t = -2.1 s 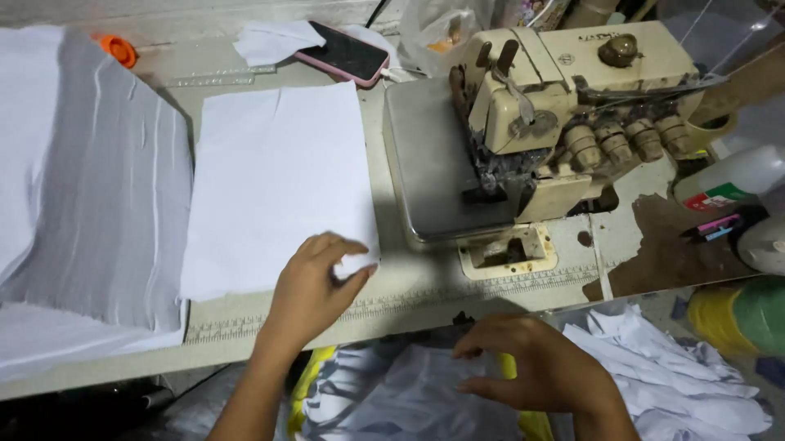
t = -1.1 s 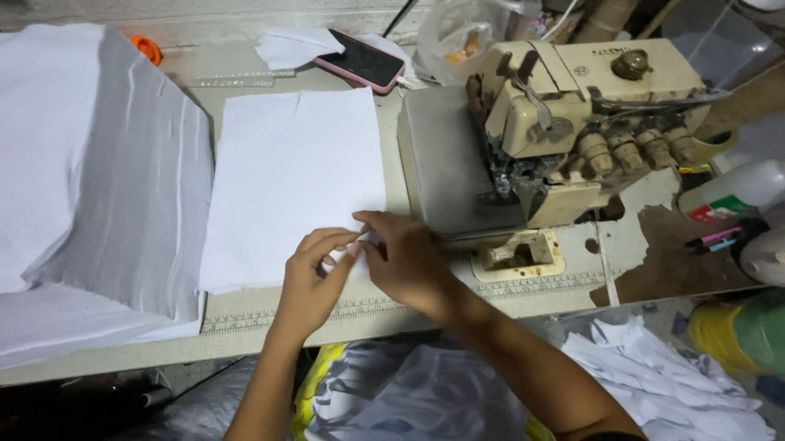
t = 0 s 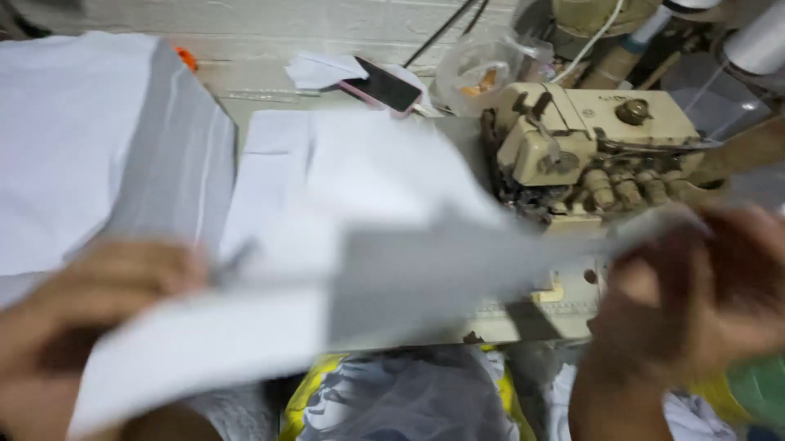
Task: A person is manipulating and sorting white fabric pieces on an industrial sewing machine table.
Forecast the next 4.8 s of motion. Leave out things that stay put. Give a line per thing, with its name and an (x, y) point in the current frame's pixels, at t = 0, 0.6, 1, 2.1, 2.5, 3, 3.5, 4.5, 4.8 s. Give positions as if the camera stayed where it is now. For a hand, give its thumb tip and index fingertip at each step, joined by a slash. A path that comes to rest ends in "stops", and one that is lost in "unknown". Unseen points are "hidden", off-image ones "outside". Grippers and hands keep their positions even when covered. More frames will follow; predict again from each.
white fabric piece: (362, 251) (407, 293) (420, 287) (460, 315) (475, 335) (484, 283) (454, 193) (524, 332) (492, 360)
left hand: (136, 391)/(164, 309) (491, 296)/(509, 250) (497, 266)/(506, 229) (437, 322)/(405, 328) (457, 378)/(468, 370) (480, 355)/(486, 326) (460, 249)/(458, 227) (415, 274)/(448, 252) (439, 283)/(438, 311)
right hand: (676, 224)/(712, 218) (513, 233)/(524, 224) (538, 244)/(531, 222) (496, 348)/(493, 352) (506, 377)/(505, 379) (520, 297)/(520, 291) (530, 249)/(530, 246) (625, 354)/(595, 359) (577, 300)/(505, 256)

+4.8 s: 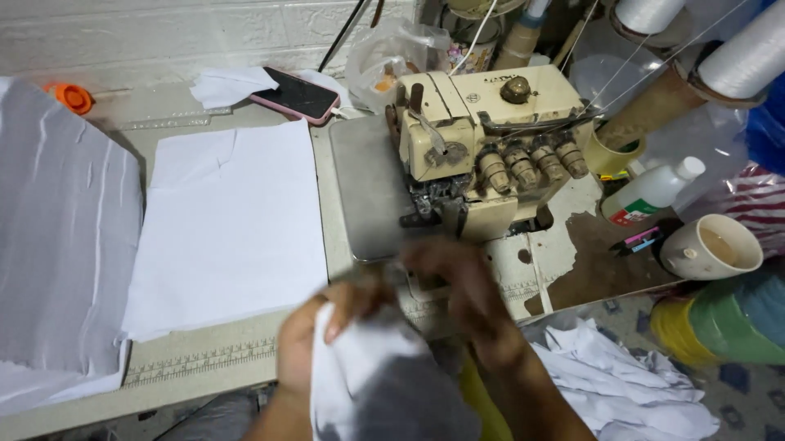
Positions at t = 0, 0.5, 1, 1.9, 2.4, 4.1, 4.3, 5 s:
white fabric piece: (386, 380) (344, 364) (349, 324) (374, 336) (387, 333) (396, 306) (438, 317) (379, 349)
left hand: (328, 307)/(332, 336) (219, 324)/(219, 354) (432, 294)/(425, 249) (417, 268)/(405, 218) (370, 320)/(336, 295) (384, 282)/(392, 262) (414, 348)/(418, 334) (366, 277)/(383, 260)
right hand: (462, 303)/(408, 263) (459, 312)/(445, 278) (427, 267)/(438, 224) (434, 298)/(436, 276) (446, 343)/(439, 343) (434, 271)/(427, 260) (473, 220)/(477, 234) (441, 306)/(427, 311)

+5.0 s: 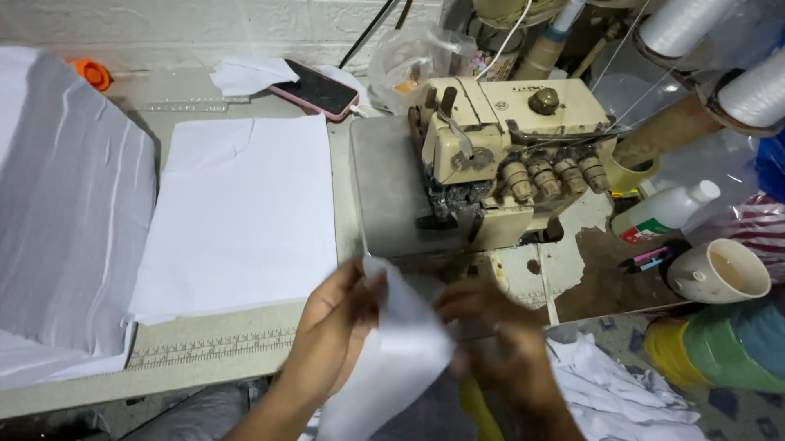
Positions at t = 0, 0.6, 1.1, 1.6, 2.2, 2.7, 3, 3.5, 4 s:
white fabric piece: (390, 355) (415, 354) (380, 343) (381, 266) (394, 253) (386, 231) (393, 257) (399, 297) (387, 271)
left hand: (381, 282)/(398, 266) (389, 346)/(390, 343) (327, 192)/(337, 190) (434, 265)/(422, 203) (409, 264)/(423, 182) (397, 230)/(408, 216) (439, 352)/(433, 327) (313, 261)/(312, 285) (290, 259)/(293, 301)
right hand: (456, 317)/(441, 320) (457, 320)/(441, 316) (470, 341)/(460, 352) (456, 312)/(458, 323) (459, 304)/(464, 321) (481, 278)/(465, 276) (466, 286)/(426, 316) (448, 399)/(406, 394) (459, 347)/(426, 322)

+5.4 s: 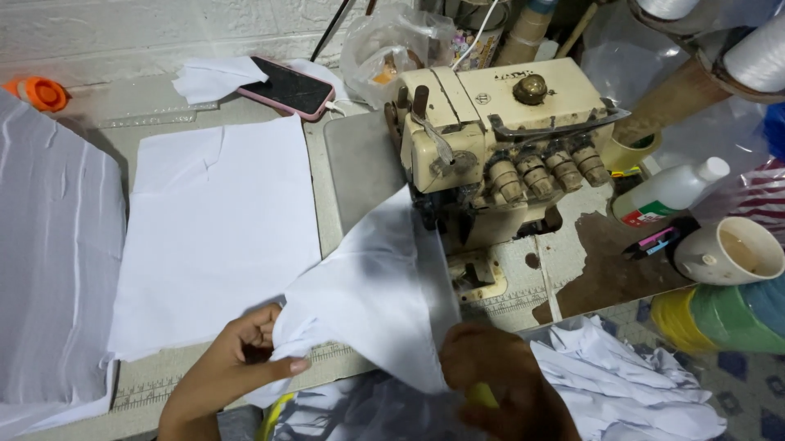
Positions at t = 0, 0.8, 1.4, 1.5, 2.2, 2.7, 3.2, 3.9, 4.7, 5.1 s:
white fabric piece: (374, 294) (387, 359) outside hidden hidden hidden hidden hidden hidden hidden
white fabric piece: (215, 233) (215, 233) (215, 233) (215, 233) (215, 233) (214, 234) (203, 219) (122, 156) (327, 355) (345, 348)
left hand: (307, 361)/(301, 342) outside/(332, 427) (309, 345)/(302, 317) (306, 323)/(305, 297) (302, 310)/(309, 308) (280, 285)/(291, 285) (222, 255)/(229, 251) outside (405, 278)/(410, 249) (415, 266)/(412, 226)
right hand: (446, 410)/(456, 390) (391, 346)/(392, 341) outside/(467, 438) outside (411, 419)/(417, 402) (322, 337)/(313, 314) (250, 243)/(246, 236) (439, 76)/(431, 76) (435, 237)/(445, 228) (440, 268)/(460, 244)

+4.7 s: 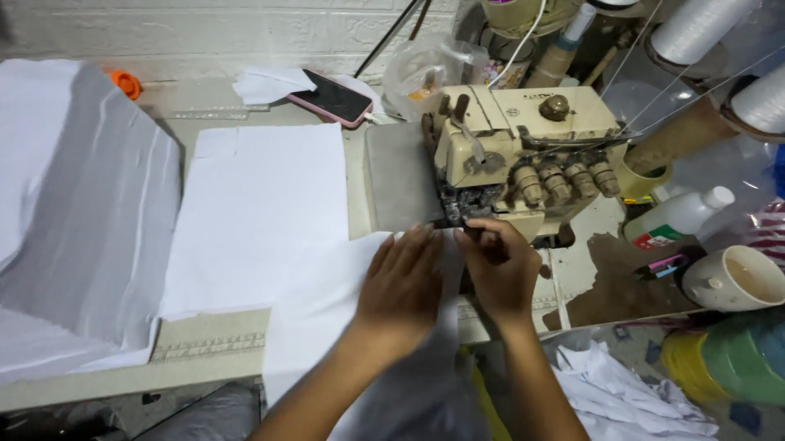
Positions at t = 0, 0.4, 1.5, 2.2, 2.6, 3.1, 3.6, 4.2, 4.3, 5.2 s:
white fabric piece: (350, 331) (365, 328) (413, 343) (421, 304) (391, 223) (440, 323) (478, 345) (400, 377) (396, 370) (369, 310)
left hand: (428, 265)/(435, 239) (437, 256)/(438, 219) (388, 384)/(400, 366) (402, 373)/(413, 333) (395, 269)/(402, 252) (416, 419)/(438, 396) (422, 343)/(421, 331) (358, 296)/(375, 316) (338, 286)/(356, 308) (447, 262)/(439, 224)
right hand: (457, 233)/(467, 226) (458, 264)/(478, 244) (469, 358)/(464, 365) (478, 317)/(476, 317) (467, 227)/(467, 228) (480, 253)/(474, 262) (542, 305)/(535, 306) (486, 301)/(413, 293) (475, 318)/(421, 306) (452, 281)/(451, 278)

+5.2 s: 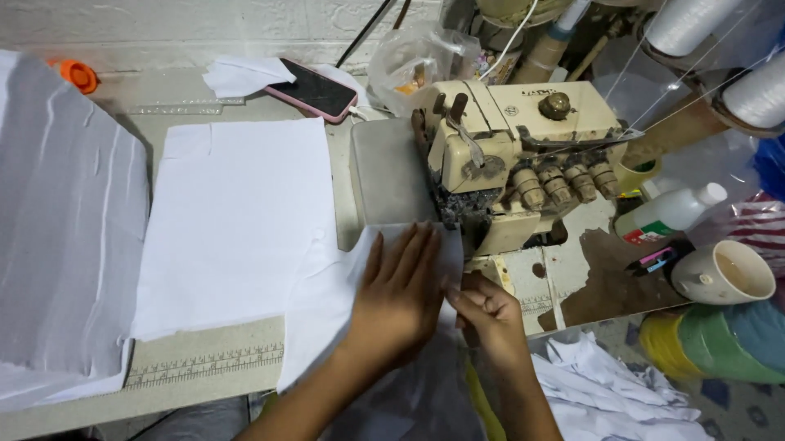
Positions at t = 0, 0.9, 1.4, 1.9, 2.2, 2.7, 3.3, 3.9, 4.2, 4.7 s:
white fabric piece: (362, 325) (411, 349) (429, 325) (400, 234) (383, 226) (463, 316) (444, 345) (440, 361) (404, 395) (410, 284)
left hand: (445, 276)/(435, 235) (397, 379)/(399, 375) (422, 384)/(425, 367) (413, 277)/(419, 264) (404, 286)/(405, 274) (453, 334)/(451, 286) (414, 319)/(408, 331) (433, 366)/(433, 365) (280, 340)/(290, 335) (413, 214)/(411, 203)
right hand: (448, 290)/(446, 286) (459, 366)/(456, 375) (470, 349)/(473, 353) (470, 237)/(466, 233) (446, 289)/(443, 261) (491, 269)/(483, 286) (485, 317)/(475, 301) (465, 355)/(476, 350) (501, 395)/(491, 360) (461, 291)/(462, 313)

